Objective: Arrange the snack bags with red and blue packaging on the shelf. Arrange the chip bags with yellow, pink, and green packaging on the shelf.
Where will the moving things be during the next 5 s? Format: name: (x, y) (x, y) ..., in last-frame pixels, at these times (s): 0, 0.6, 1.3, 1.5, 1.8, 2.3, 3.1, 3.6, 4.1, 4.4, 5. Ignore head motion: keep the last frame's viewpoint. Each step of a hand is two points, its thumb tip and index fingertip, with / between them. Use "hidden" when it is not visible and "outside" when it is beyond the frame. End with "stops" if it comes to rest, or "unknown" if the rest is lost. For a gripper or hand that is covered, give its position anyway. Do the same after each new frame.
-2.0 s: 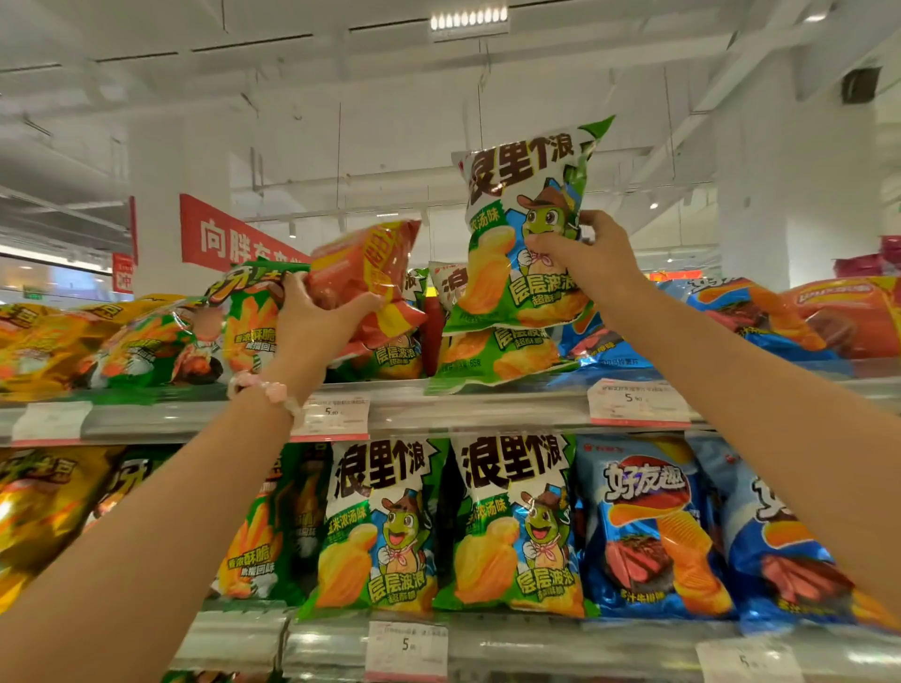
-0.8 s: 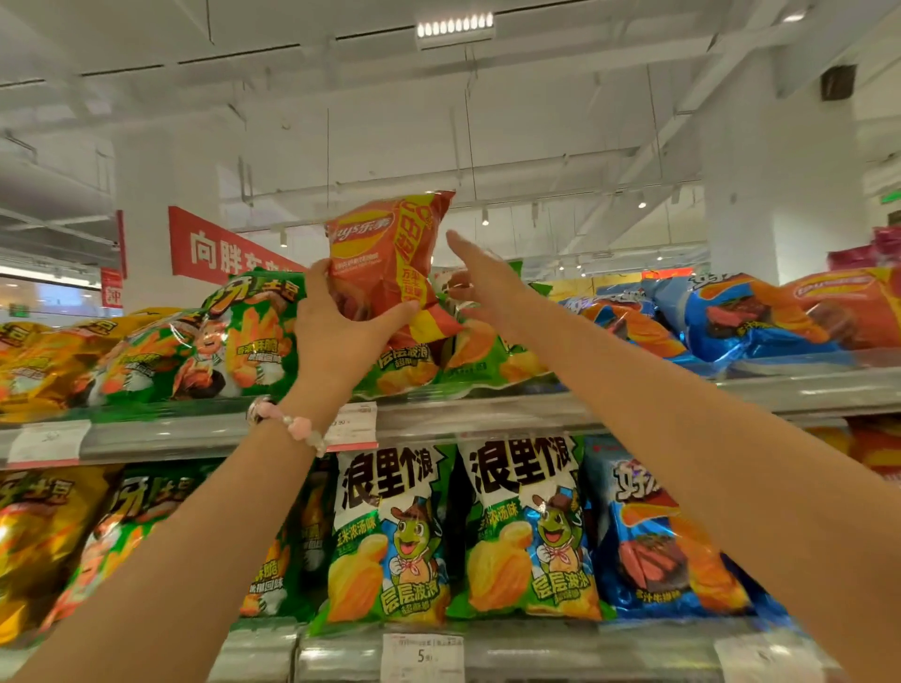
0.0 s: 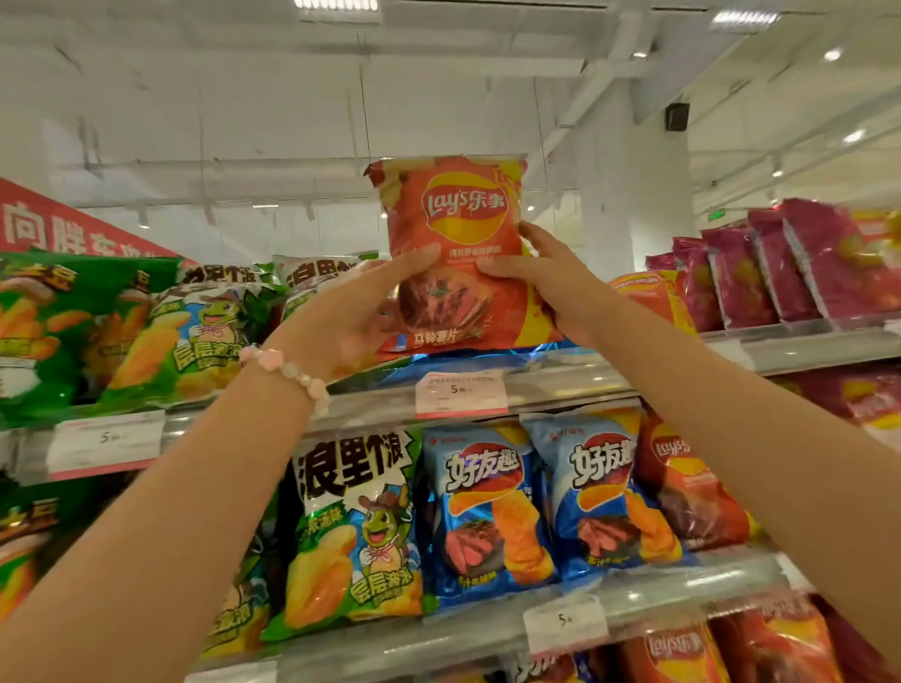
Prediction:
red Lay's chip bag: (459, 253) (643, 244) (728, 273) (717, 286) (719, 289) (729, 286) stops
yellow classic Lay's chip bag: (876, 246) (876, 246) (876, 246) (876, 246) (876, 246) (876, 246) (876, 246) (876, 246) outside outside outside
left hand: (444, 253)/(431, 266) (666, 252)/(636, 245) (761, 344)/(683, 283) (758, 347)/(671, 296) (755, 349)/(670, 298) (775, 287)/(705, 254) (772, 298)/(720, 263) outside outside outside outside
right hand: (470, 265)/(493, 228) (685, 240)/(684, 213) (764, 270)/(776, 243) (750, 279)/(752, 262) (749, 281)/(740, 274) (752, 283)/(738, 279) (783, 292)/(772, 251) outside outside outside outside

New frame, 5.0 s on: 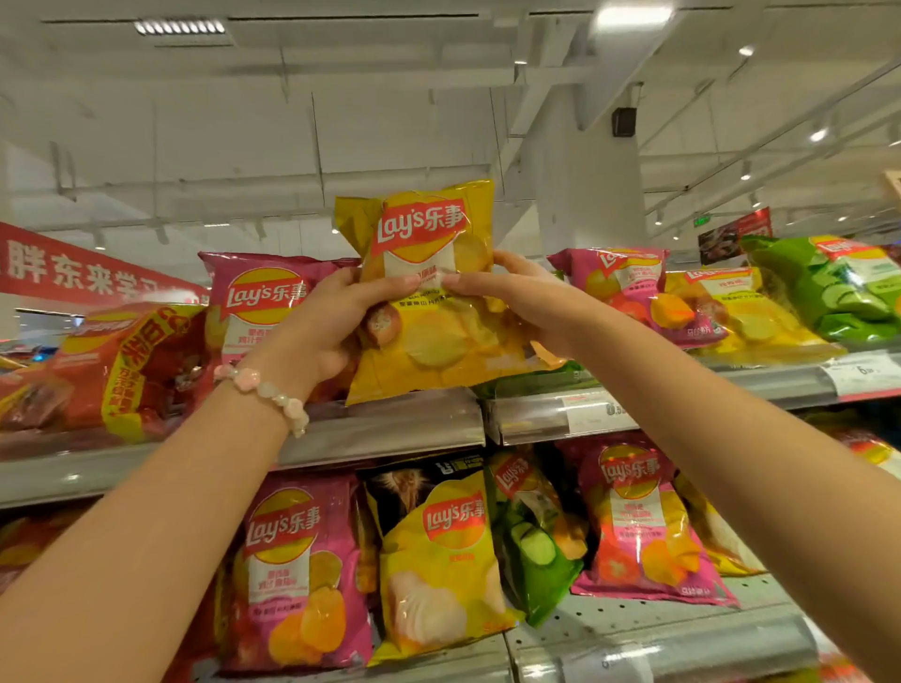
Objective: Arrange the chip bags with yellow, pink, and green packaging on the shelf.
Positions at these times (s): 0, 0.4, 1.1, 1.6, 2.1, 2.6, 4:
yellow classic Lay's chip bag: (429, 289) (506, 284) (521, 296) (483, 281) (270, 299) (197, 347) (318, 330)
pink Lay's chip bag: (633, 293) (633, 293) (615, 299) (609, 260) (436, 235) (392, 306) (427, 304)
left hand: (421, 283)/(411, 271) (504, 287)/(485, 271) (534, 312)/(495, 284) (487, 287)/(460, 261) (240, 319)/(269, 286) (180, 362)/(189, 323) (307, 348)/(301, 304)
right hand: (442, 280)/(460, 264) (537, 281)/(535, 274) (622, 309)/(643, 284) (617, 276)/(646, 243) (433, 254)/(478, 211) (374, 336)/(429, 287) (422, 271)/(442, 249)

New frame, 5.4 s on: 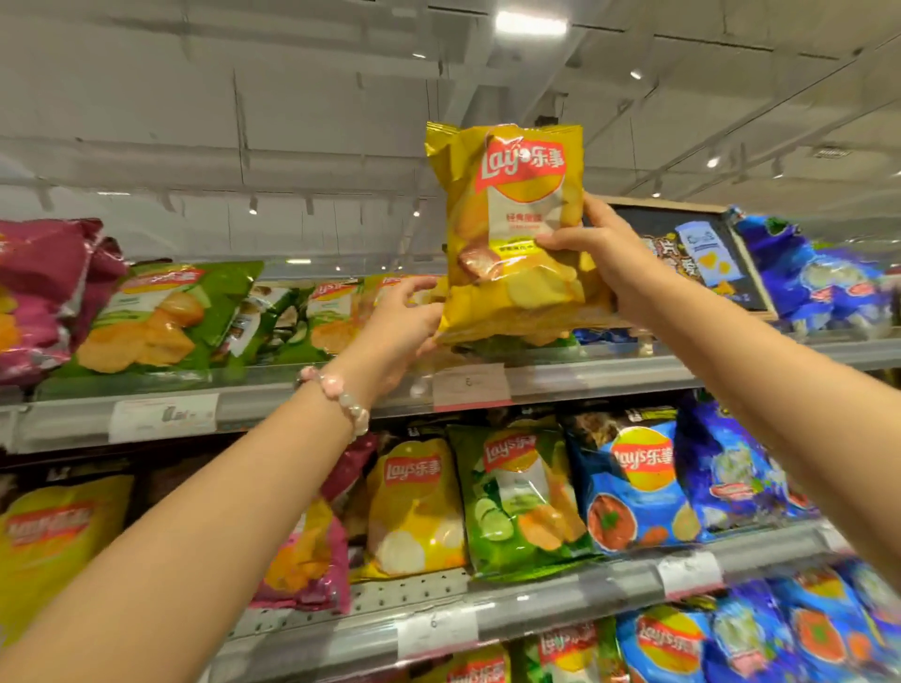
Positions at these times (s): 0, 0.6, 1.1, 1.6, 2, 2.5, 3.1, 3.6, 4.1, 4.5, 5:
yellow classic Lay's chip bag: (518, 232) (564, 222) (526, 208) (466, 217) (457, 229) (476, 240) (502, 270) (509, 294) stops
green cucumber Lay's chip bag: hidden hidden (432, 209) (285, 261) (295, 298) stops
right hand: (533, 238)/(545, 195) (596, 233)/(604, 187) (553, 225)/(565, 176) (475, 228)/(499, 186) (468, 236)/(493, 191) (488, 246)/(517, 220) (509, 266)/(523, 252) (521, 295)/(523, 256) (491, 305)/(512, 277) (491, 309)/(512, 281) (519, 387)/(523, 349)

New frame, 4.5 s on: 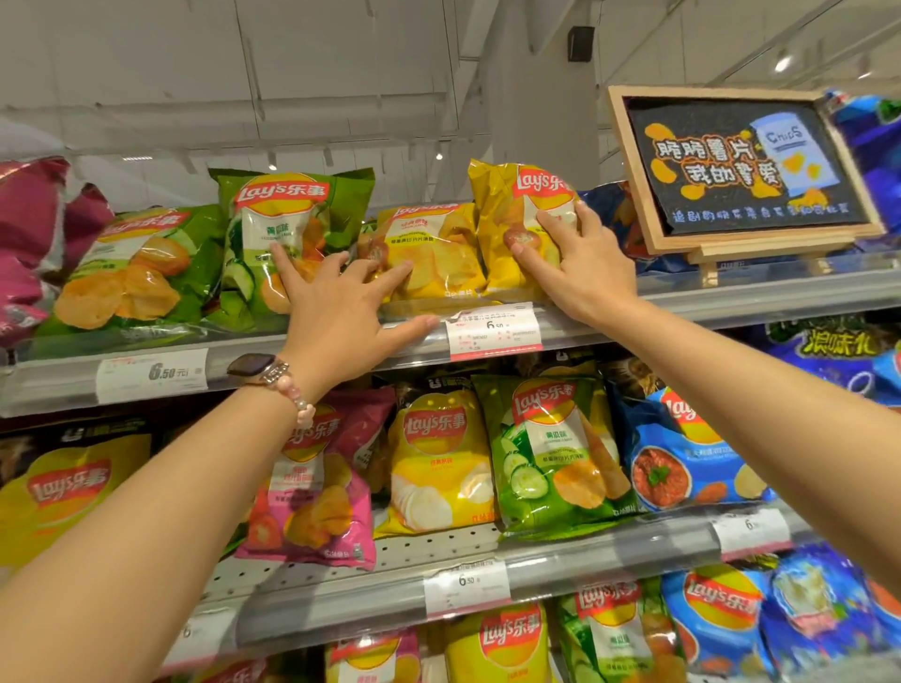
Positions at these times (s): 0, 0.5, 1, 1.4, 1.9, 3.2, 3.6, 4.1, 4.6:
green cucumber Lay's chip bag: (553, 451) (553, 451) (551, 451) (549, 444) (510, 444) (295, 486) (303, 484) stops
pink Lay's chip bag: (313, 479) (313, 479) (313, 479) (313, 479) (317, 473) (127, 513) (159, 504) (184, 499) (148, 507)
left hand: (439, 313)/(410, 259) (453, 418)/(433, 363) (499, 599)/(463, 505) (495, 607)/(464, 502) (363, 523)/(277, 457) (167, 588)/(72, 472) (197, 581)/(102, 473) (183, 601)/(97, 472) (46, 546)/outside
right hand: (516, 239)/(541, 206) (551, 330)/(556, 284) (548, 484)/(590, 413) (548, 482)/(588, 414) (509, 485)/(549, 409) (278, 520)/(347, 453) (147, 521)/(259, 449) (180, 509)/(216, 481) (148, 511)/(163, 507)

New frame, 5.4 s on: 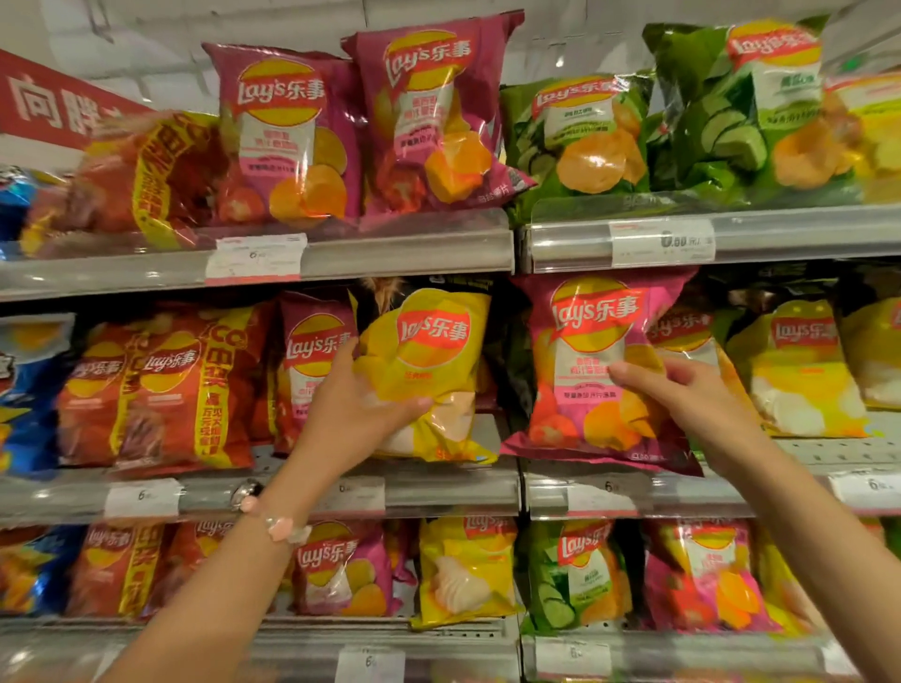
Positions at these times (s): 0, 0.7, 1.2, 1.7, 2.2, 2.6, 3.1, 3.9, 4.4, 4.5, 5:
pink Lay's chip bag: (602, 369) (494, 374) (485, 375) (476, 376) stops
yellow and black Lay's chip bag: (422, 369) (407, 390) (475, 398) (658, 394) (803, 384) outside outside outside outside outside outside
left hand: (437, 407)/(372, 337) (399, 440)/(352, 357) (476, 460)/(408, 353) (709, 443)/(589, 360) (851, 401)/(808, 370) outside/(875, 360) outside/(838, 419) outside/(823, 441) outside/(833, 425) outside/(839, 420) outside
right hand: (608, 368)/(611, 375) (476, 381)/(487, 381) (550, 348)/(519, 351) (689, 421)/(695, 370) outside outside outside outside outside outside outside

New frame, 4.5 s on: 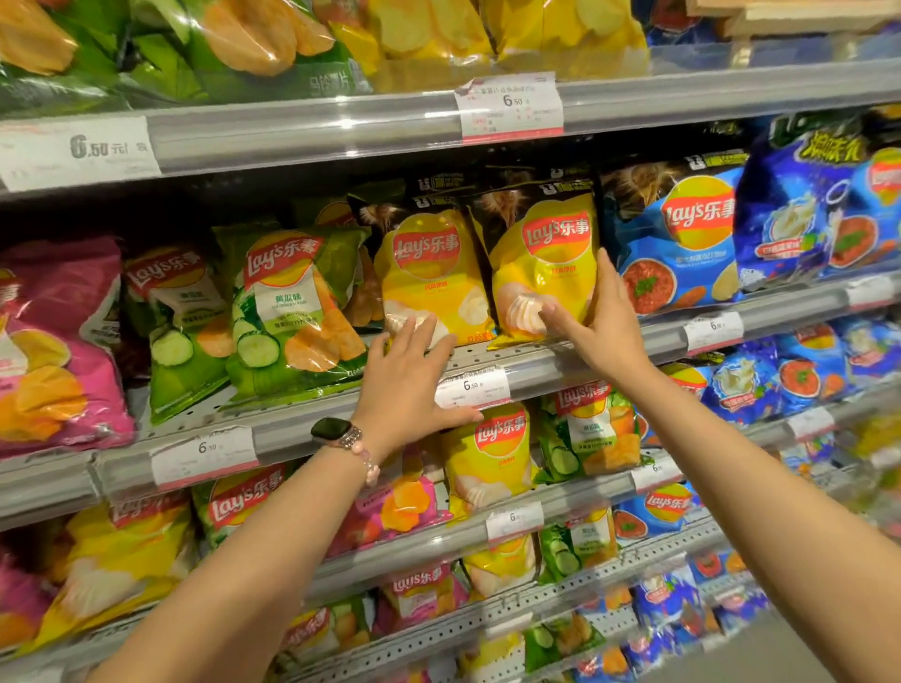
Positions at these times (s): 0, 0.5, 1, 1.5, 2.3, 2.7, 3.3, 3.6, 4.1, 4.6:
green cucumber Lay's chip bag: (588, 428) (588, 428) (585, 423) (591, 422) (532, 464) (516, 467) (499, 475) (446, 489) (379, 482) (368, 486)
pink Lay's chip bag: (390, 500) (390, 500) (390, 500) (390, 500) (384, 479) (382, 479) (343, 527) (283, 582) (220, 605) (221, 625)
left hand: (483, 411)/(455, 330) (521, 518)/(513, 473) (514, 558)/(490, 450) (521, 537)/(492, 442) (406, 493)/(328, 486) (393, 497)/(356, 483) (361, 570)/(313, 551) (307, 635)/(246, 617) (242, 679)/(176, 640) outside/(176, 647)
right hand: (543, 300)/(599, 247) (577, 437)/(599, 401) (580, 443)/(628, 391) (589, 433)/(618, 392) (527, 498)/(559, 452) (507, 505)/(551, 457) (497, 512)/(531, 458) (443, 527)/(482, 466) (373, 504)/(427, 451) (364, 499)/(432, 460)

